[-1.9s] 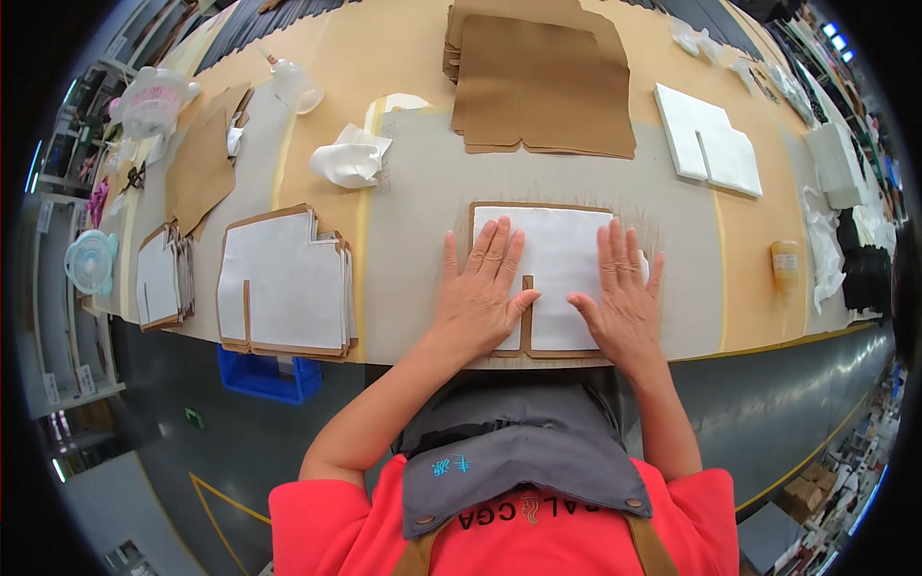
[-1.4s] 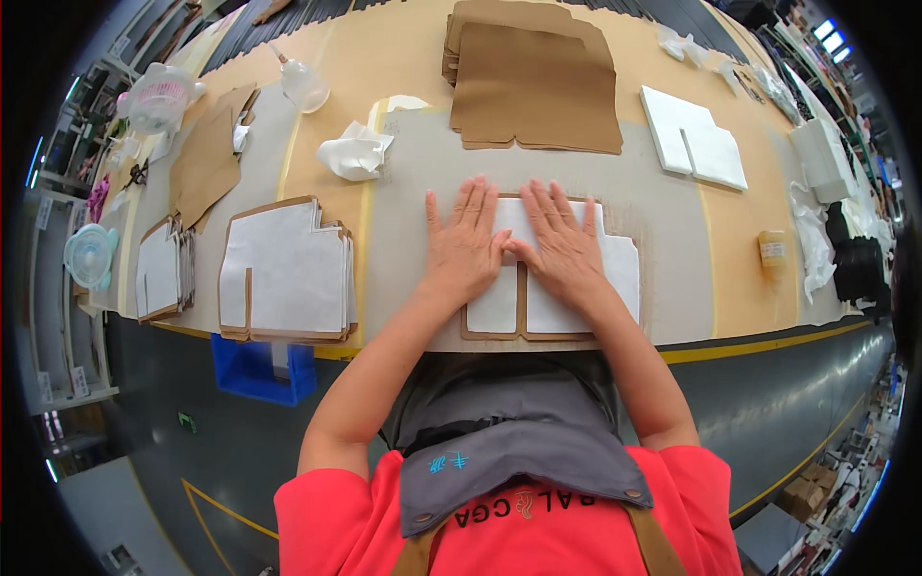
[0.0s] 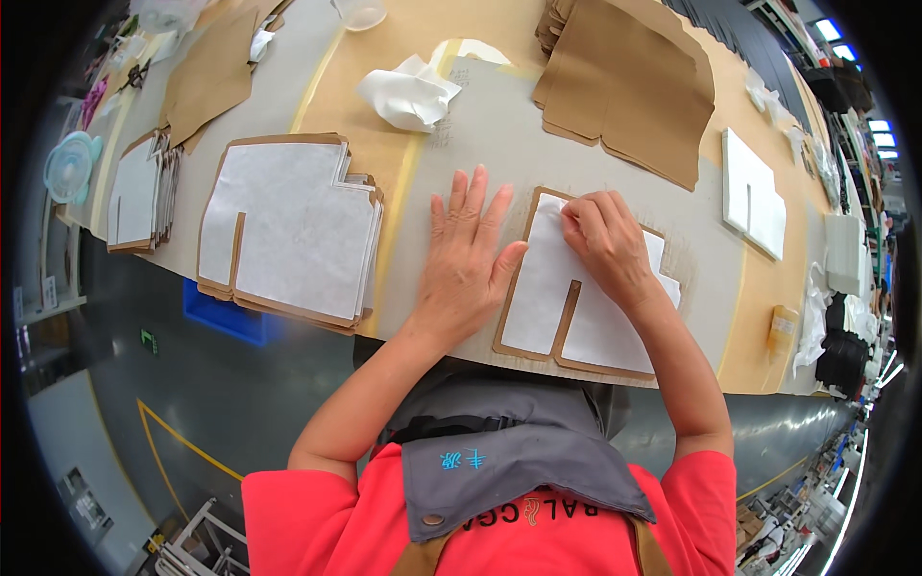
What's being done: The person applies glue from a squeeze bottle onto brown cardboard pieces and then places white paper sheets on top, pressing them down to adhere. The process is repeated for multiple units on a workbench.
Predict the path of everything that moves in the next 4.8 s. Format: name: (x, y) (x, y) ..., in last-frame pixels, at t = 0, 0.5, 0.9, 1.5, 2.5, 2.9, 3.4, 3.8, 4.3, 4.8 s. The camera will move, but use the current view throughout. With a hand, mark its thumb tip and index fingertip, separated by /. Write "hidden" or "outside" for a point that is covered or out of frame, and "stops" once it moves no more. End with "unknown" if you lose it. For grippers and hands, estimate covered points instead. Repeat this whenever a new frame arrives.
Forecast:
brown panel with white lining: (588, 285) (588, 285) (588, 285) (588, 285) (586, 281) (594, 285) (615, 288) (305, 220) (289, 224) (289, 224)
thin white backing paper: (591, 284) (592, 285) (583, 314) (760, 376) (740, 317) stops
left hand: (515, 243)/(505, 188) (517, 231)/(550, 227) (515, 216)/(543, 220) (570, 275)/(607, 259) (549, 342)/(561, 281) (514, 373)/(533, 328) (519, 313)/(520, 258) (206, 245)/(194, 197) (521, 475)/(572, 426) outside
right hand: (575, 219)/(577, 216) (598, 236)/(598, 201) (617, 328)/(612, 327) (804, 326)/(802, 313) (640, 239)/(654, 222) (645, 264)/(648, 256) (702, 325)/(701, 297) (379, 187)/(403, 184) (586, 132)/(593, 128) (590, 125)/(593, 124)

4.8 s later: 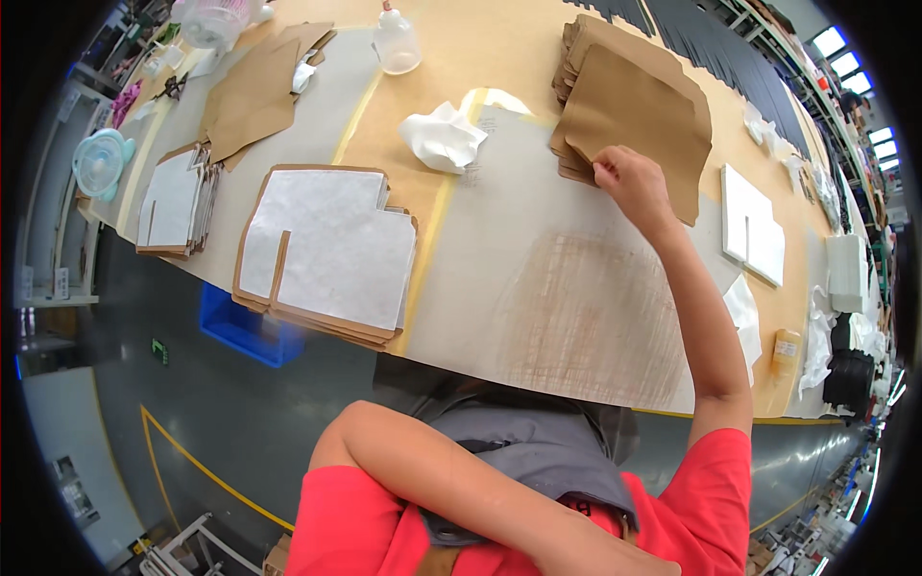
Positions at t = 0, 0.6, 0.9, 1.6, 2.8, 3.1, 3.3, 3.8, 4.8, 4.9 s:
plain brown notched panel: (637, 127) (615, 203) (595, 264) (613, 326) (603, 323) stops
amber glue squeeze bottle: (785, 348) (785, 348) (785, 348) (785, 348) (795, 359) (775, 356) (739, 327) (657, 294) (685, 325) (693, 330)
left hand: outside (515, 188)/(544, 198) (545, 251)/(560, 231) (550, 297)/(555, 238) (604, 361)/(623, 323) (549, 353)/(563, 314) (543, 354)/(554, 314) stops
right hand: (602, 169)/(604, 168) (607, 278)/(608, 271) (630, 271)/(656, 241) (670, 305)/(670, 302) (811, 349)/(807, 338) (786, 380)/(778, 334) (743, 356)/(745, 301) (618, 340)/(682, 272) (636, 358)/(709, 314) (646, 360)/(716, 318)

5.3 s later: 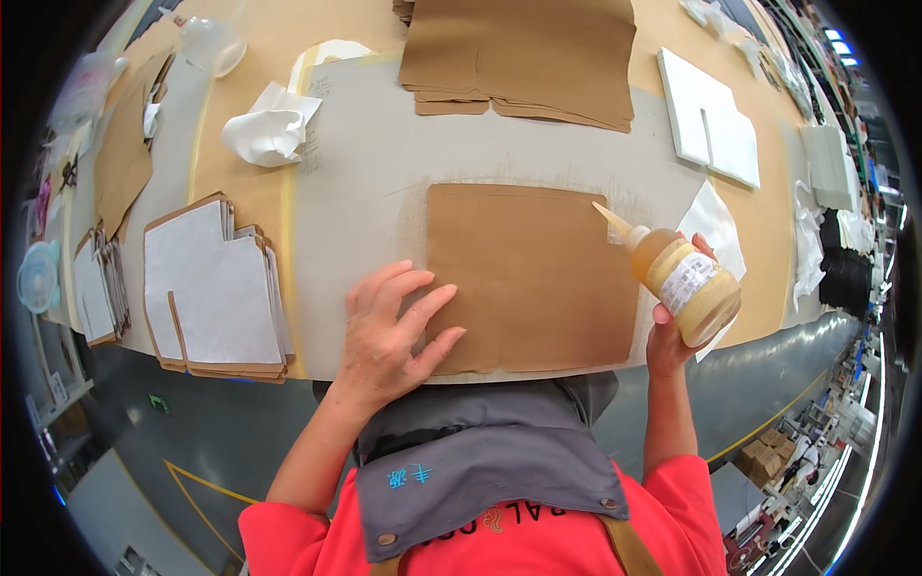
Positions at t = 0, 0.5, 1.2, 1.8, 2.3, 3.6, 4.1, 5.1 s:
amber glue squeeze bottle: (683, 282) (700, 284) (716, 317) (712, 361) (698, 401) (635, 376) (627, 347) (638, 352)
left hand: (451, 332)/(448, 294) (447, 329)/(446, 289) (440, 327)/(441, 287) (441, 317)/(438, 281) stops
right hand: (653, 316)/(717, 251) (687, 310)/(731, 266) (706, 338)/(747, 302) (702, 381)/(737, 344) (691, 421)/(720, 382) (669, 387)/(643, 341) (600, 389)/(675, 290) (628, 386)/(675, 300)

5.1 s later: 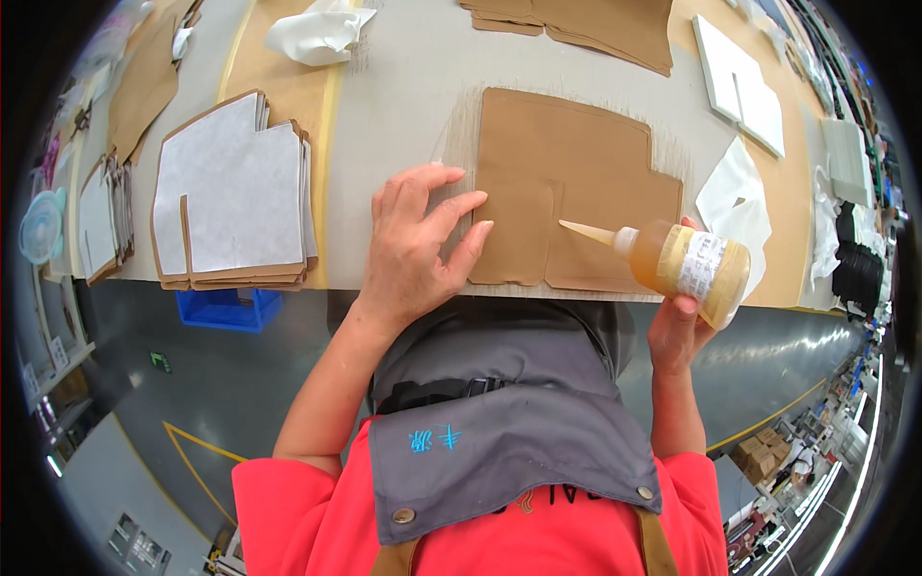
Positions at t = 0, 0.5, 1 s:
amber glue squeeze bottle: (690, 268) (673, 326) (696, 229)
right hand: (683, 301)/(716, 232) (658, 376)/(701, 276) (713, 260)/(713, 200)

